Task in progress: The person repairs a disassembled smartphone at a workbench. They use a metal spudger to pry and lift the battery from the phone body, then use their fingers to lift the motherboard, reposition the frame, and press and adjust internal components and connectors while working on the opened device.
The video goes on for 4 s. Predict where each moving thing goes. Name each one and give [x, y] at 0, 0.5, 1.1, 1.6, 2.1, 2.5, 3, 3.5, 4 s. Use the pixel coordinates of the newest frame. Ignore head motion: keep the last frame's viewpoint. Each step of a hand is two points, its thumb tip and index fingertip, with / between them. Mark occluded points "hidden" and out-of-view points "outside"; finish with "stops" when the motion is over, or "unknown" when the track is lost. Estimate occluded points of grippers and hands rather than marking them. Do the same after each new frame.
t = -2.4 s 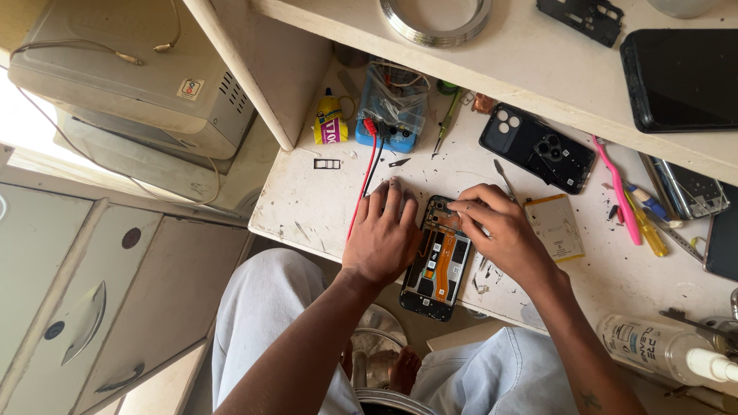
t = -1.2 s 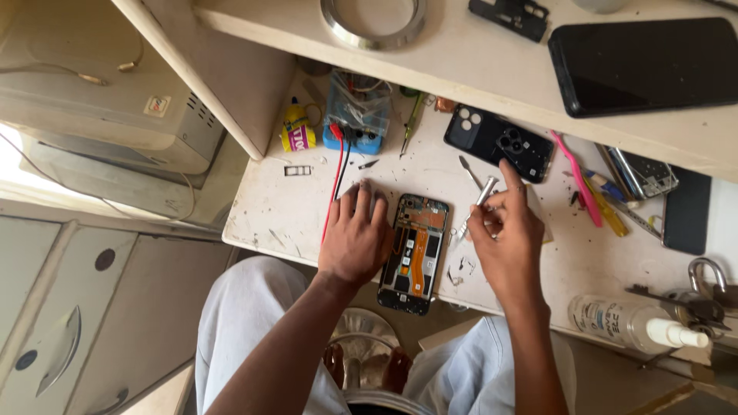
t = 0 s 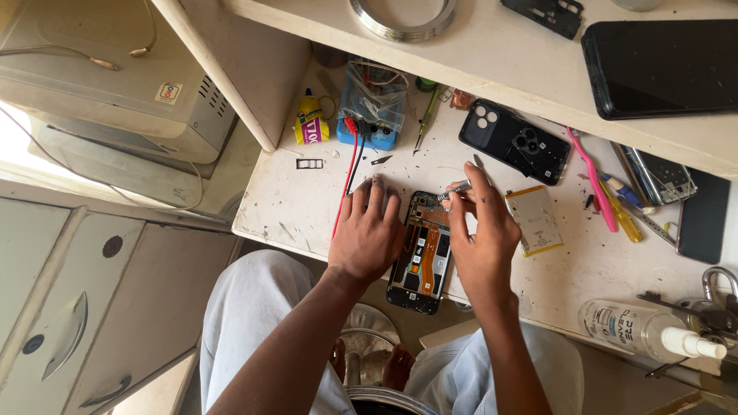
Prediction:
right hand: [454, 196]/[472, 163] [446, 186]/[461, 169] [443, 180]/[461, 182] [440, 200]/[452, 195] [444, 194]/[447, 197] [440, 194]/[452, 193] [441, 194]/[457, 177] [442, 198]/[459, 184] [430, 197]/[447, 180]

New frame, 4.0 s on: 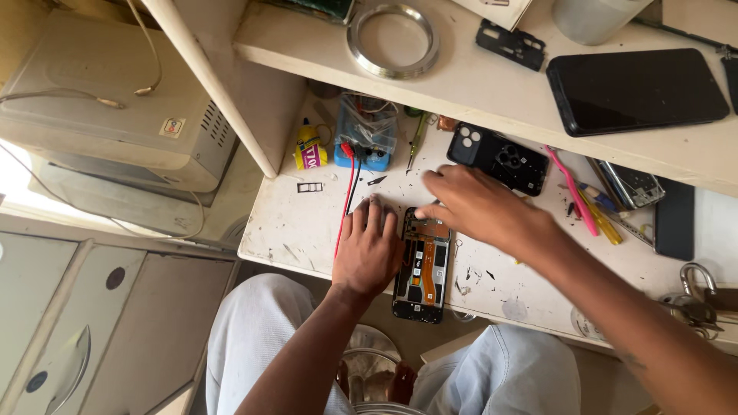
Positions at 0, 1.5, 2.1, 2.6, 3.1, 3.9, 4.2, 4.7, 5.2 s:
silver precision screwdriver: hidden hidden [443, 308] [411, 329] [409, 330] [407, 317] [409, 325] [412, 331] [402, 324]
right hand: [424, 213]/[439, 196] [432, 200]/[439, 195] [450, 291]/[452, 248] [420, 294]/[437, 240] [418, 298]/[440, 243] [407, 283]/[414, 224] [410, 290]/[420, 228] [423, 299]/[440, 239] [404, 288]/[412, 228]

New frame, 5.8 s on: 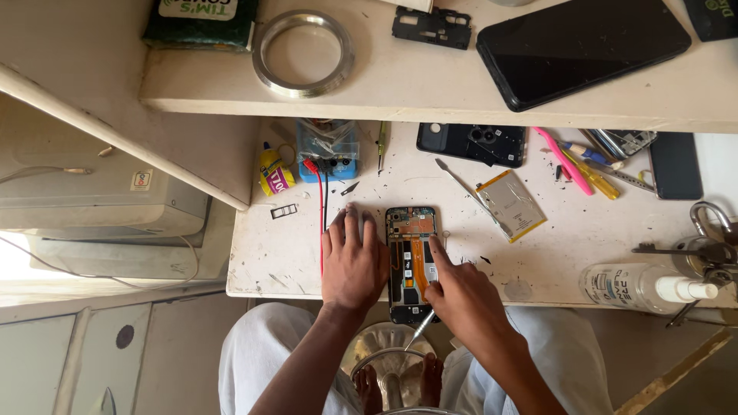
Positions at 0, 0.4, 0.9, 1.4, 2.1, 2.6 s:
silver precision screwdriver: [424, 323] [433, 318] [492, 261] [498, 243] [499, 251] [499, 251]
right hand: [431, 288]/[438, 234] [432, 283]/[433, 231] [509, 251]/[510, 249] [493, 255]/[502, 243] [430, 269]/[424, 240] [436, 276]/[424, 238]

